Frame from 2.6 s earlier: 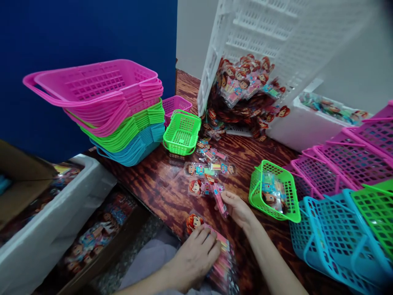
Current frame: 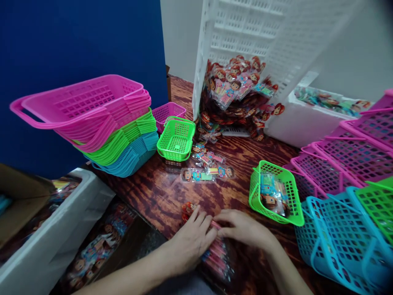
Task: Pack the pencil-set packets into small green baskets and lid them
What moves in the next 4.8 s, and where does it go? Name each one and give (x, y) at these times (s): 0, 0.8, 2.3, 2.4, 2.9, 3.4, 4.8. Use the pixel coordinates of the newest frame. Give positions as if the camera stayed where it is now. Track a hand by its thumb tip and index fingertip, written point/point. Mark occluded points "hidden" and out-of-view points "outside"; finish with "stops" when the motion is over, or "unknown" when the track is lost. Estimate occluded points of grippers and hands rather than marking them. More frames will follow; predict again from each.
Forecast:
thick stack of pink pencil-set packets: (212, 248) (212, 243) (212, 241) (212, 241) (213, 235) (213, 244) (213, 240)
boy packet with yellow pencils: (219, 172) (222, 180) hidden hidden hidden hidden hidden
boy packet with green pencils: (198, 175) (198, 175) (196, 191) (192, 198) hidden hidden hidden
brown-haired boy pencil-set packet: hidden hidden hidden hidden (201, 158) (206, 193) hidden
left hand: (206, 249)/(215, 231) (208, 250)/(217, 223) (209, 252)/(213, 227) (209, 254)/(212, 230) (214, 236)/(216, 222) (210, 252)/(215, 223) (200, 240)/(217, 213)
right hand: (218, 224)/(212, 223) (228, 179)/(229, 166) (206, 194)/(199, 192) (204, 200)/(196, 194) (200, 160)/(202, 155) (211, 197)/(211, 185) (212, 214)/(203, 207)

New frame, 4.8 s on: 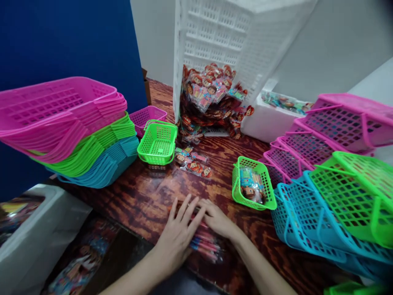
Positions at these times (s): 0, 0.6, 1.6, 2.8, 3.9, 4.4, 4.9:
thick stack of pink pencil-set packets: (200, 239) (200, 232) (185, 200) (295, 215) hidden (255, 200) (257, 197)
small green basket with packets: (254, 184) (254, 184) (256, 201) stops
left hand: (187, 242)/(202, 213) (192, 243)/(202, 218) (197, 214)/(188, 195) (280, 222)/(291, 220) unknown
right hand: (198, 214)/(189, 209) (223, 213)/(216, 214) (247, 234)/(238, 230) (364, 244)/(336, 206) unknown

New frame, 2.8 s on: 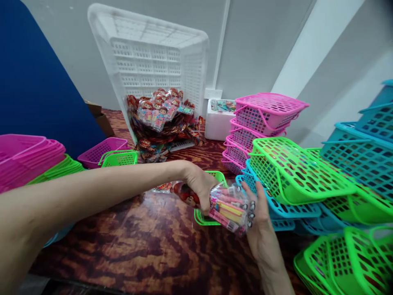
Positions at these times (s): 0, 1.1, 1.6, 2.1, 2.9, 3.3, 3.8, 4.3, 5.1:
thick stack of pink pencil-set packets: (222, 205) hidden (212, 200) (212, 197) (209, 202) (216, 204) (219, 202) stops
red-haired girl pencil-set packet: (167, 187) (167, 187) (167, 187) (167, 187) (167, 187) (167, 187) (168, 188) (173, 216) (170, 215)

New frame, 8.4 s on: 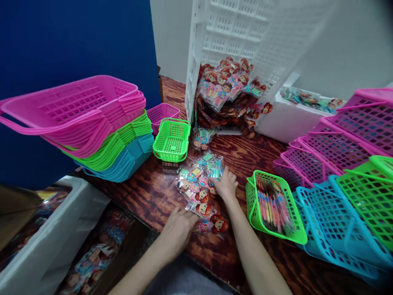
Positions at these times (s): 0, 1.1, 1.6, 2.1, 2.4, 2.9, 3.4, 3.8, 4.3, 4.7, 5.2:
bundle of pink and teal pencil-set packets: (206, 226) (194, 220) (189, 215) (192, 213) (193, 213) (188, 233) (194, 240) (194, 243) (196, 246) (195, 244) (199, 241)
bundle of green and yellow boy packets: (215, 169) (229, 157) (231, 161) stops
left hand: (190, 224)/(196, 228) (180, 220)/(188, 223) (181, 218)/(187, 217) (182, 218)/(188, 215) (182, 218)/(190, 214) (172, 227)/(181, 227) (182, 239)/(183, 213) (180, 243)/(183, 216) (179, 244)/(182, 215) (180, 242)/(187, 215) (191, 238)/(196, 241)
right hand: (214, 177)/(225, 167) (228, 153)/(229, 154) unknown

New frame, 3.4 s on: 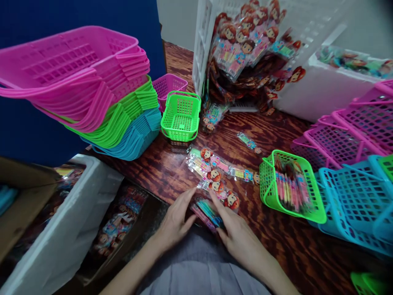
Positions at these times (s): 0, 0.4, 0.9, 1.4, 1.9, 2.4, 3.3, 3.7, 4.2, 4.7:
bundle of pink and teal pencil-set packets: (208, 215) (208, 217) (209, 220) (209, 218) (212, 215) (212, 212) (211, 211) (211, 210) (213, 207) (217, 207)
bundle of green and yellow boy packets: (249, 142) (249, 142) (249, 142) (249, 142) (249, 139) (239, 154) (220, 183) (227, 174) (234, 164) (235, 172)
left hand: (195, 213)/(196, 190) (194, 216)/(196, 192) (192, 217)/(195, 192) (194, 216)/(202, 192) (204, 212)/(209, 215) (204, 215)/(209, 212) (202, 216)/(208, 209) (201, 216)/(209, 208) (201, 211)/(209, 201) (205, 210)/(212, 199)
right hand: (221, 230)/(212, 192) (216, 237)/(217, 197) (217, 247)/(214, 202) (218, 244)/(213, 202) (241, 149)/(237, 145) unknown

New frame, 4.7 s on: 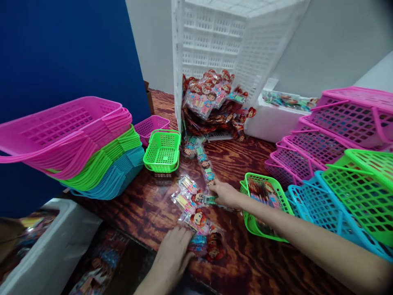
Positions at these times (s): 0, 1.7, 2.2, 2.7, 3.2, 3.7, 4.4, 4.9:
bundle of pink and teal pencil-set packets: (200, 243) hidden hidden (173, 222) (171, 219) (171, 220) (162, 225) (157, 226)
bundle of green and yellow boy packets: (215, 200) (214, 202) (212, 217) (194, 259) (216, 245) (218, 241) (203, 216) (194, 192)
right hand: (217, 201)/(211, 198) (218, 208)/(215, 197) (221, 224)/(212, 197) (203, 261)/(191, 221) (217, 231)/(212, 218) (218, 234)/(211, 218) (201, 209)/(202, 198) (191, 185)/(192, 180)

